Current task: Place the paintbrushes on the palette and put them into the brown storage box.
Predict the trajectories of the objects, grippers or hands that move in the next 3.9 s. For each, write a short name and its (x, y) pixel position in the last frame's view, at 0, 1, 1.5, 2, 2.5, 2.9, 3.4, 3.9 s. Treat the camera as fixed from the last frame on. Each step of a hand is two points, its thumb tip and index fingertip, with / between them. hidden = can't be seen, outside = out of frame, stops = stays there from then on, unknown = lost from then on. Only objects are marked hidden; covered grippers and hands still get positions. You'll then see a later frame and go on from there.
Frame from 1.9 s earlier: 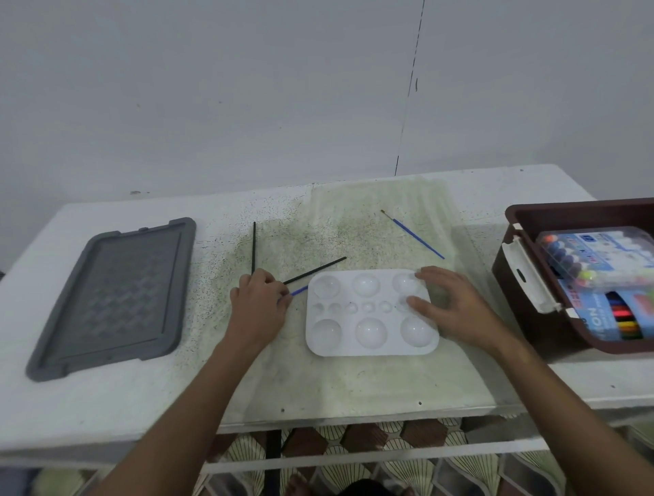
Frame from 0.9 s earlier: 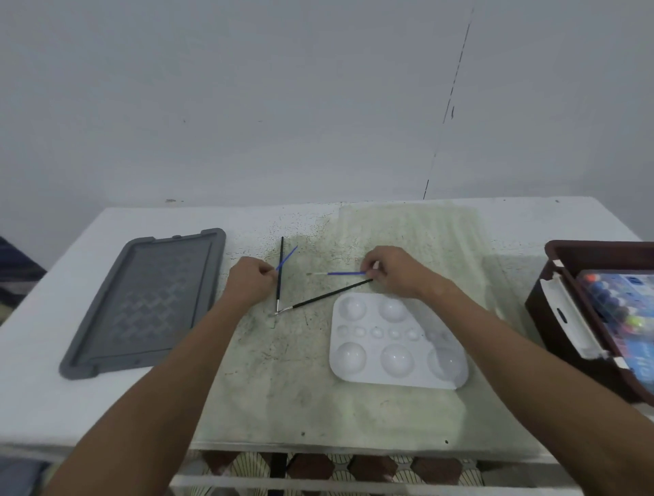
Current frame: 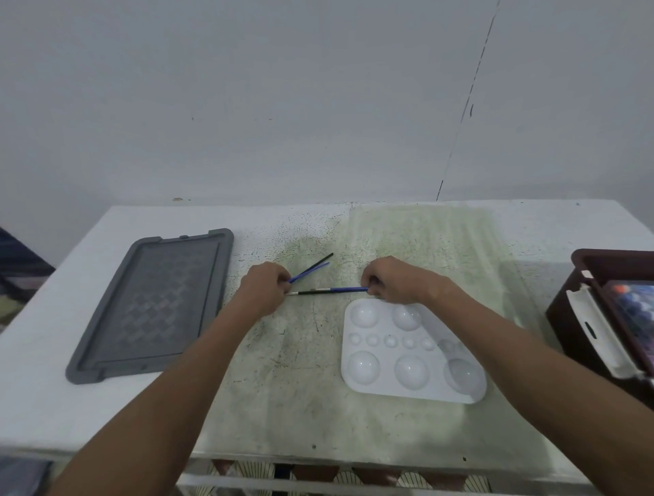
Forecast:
blue paintbrush: (299, 278) (407, 345) (401, 344) (398, 346) (397, 352) (402, 347) stops
blue paintbrush: (349, 289) (414, 324) (418, 337) (417, 340) (420, 342) stops
black paintbrush: (300, 275) (409, 343) (405, 341) (392, 332) (403, 330) (409, 336) stops
black paintbrush: (327, 291) (407, 326) (411, 339) (407, 343) (412, 346) stops
left hand: (287, 283)/(288, 280) (389, 339)/(391, 345) (394, 340)/(389, 318) (344, 335)/(349, 311) (351, 346)/(365, 330) (375, 343)/(381, 332) (383, 342)/(375, 318) (364, 340)/(365, 323)
right hand: (374, 288)/(367, 288) (434, 327)/(426, 325) (426, 351)/(421, 322) (480, 362)/(484, 332) (478, 350)/(472, 336) (449, 377)/(455, 316) (458, 360)/(458, 329) (461, 361)/(459, 337)

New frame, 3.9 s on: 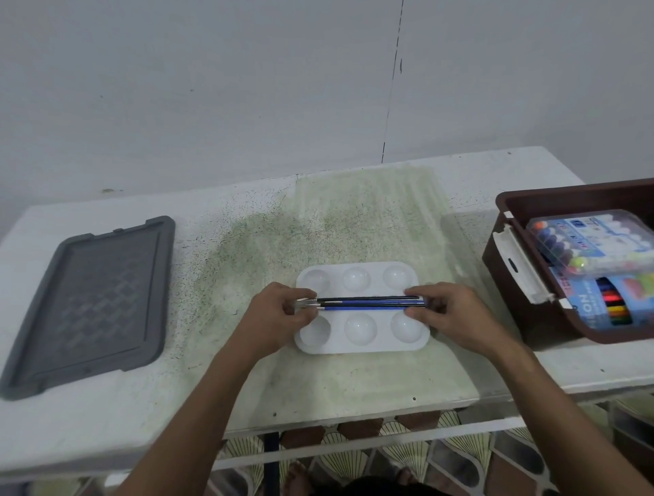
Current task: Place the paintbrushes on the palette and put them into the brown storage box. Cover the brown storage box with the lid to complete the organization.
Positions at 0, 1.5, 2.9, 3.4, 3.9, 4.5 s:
white paint palette: (361, 307) outside outside hidden hidden hidden
blue paintbrush: (357, 309) (612, 241) hidden hidden hidden hidden
blue paintbrush: (373, 303) (652, 236) hidden hidden hidden hidden
black paintbrush: (363, 299) (622, 233) hidden hidden hidden hidden
black paintbrush: (363, 305) (640, 238) hidden hidden hidden hidden
gray plastic lid: (94, 304) (94, 304) (94, 304) (94, 304) (86, 305) (155, 234)
left hand: (315, 307)/(315, 291) (590, 237)/(573, 230) (376, 189)/(358, 169) (72, 329)/(33, 322) (41, 358)/outside (98, 270)/(61, 245)
right hand: (407, 313)/(404, 292) outside (416, 183)/(401, 165) (148, 254)/(140, 237) (122, 264)/(117, 233) (210, 223)/(211, 179)

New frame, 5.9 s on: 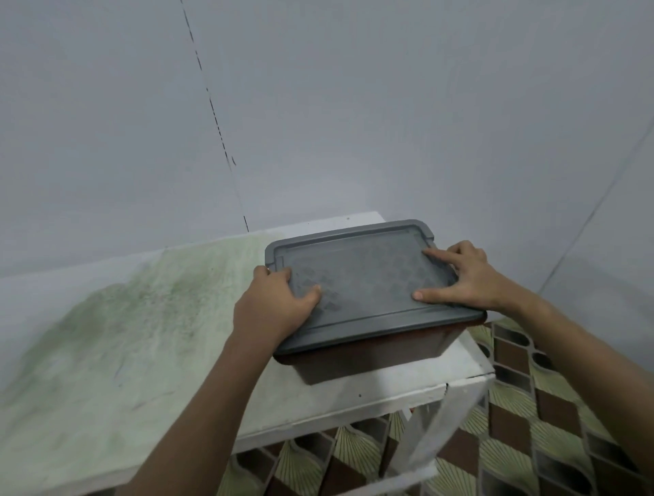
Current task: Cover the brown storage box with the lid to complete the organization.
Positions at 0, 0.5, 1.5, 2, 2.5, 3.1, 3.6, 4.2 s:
gray plastic lid: (363, 283) (366, 292) (366, 290) (364, 289) (360, 288) (219, 297) (62, 307) (42, 272)
brown storage box: (370, 325) (370, 325) (370, 325) (368, 327) (364, 326) (236, 330) (92, 340) (72, 303)
left hand: (321, 281)/(293, 273) (320, 293)/(293, 279) (304, 309)/(284, 267) (304, 310)/(288, 291) (303, 305)/(280, 277) (156, 318)/(141, 289) outside outside
right hand: (415, 293)/(422, 248) (426, 300)/(427, 260) (431, 292)/(442, 242) (431, 293)/(438, 258) (429, 292)/(432, 258) (280, 307)/(296, 265) (123, 315)/(153, 273) (83, 306)/(127, 248)

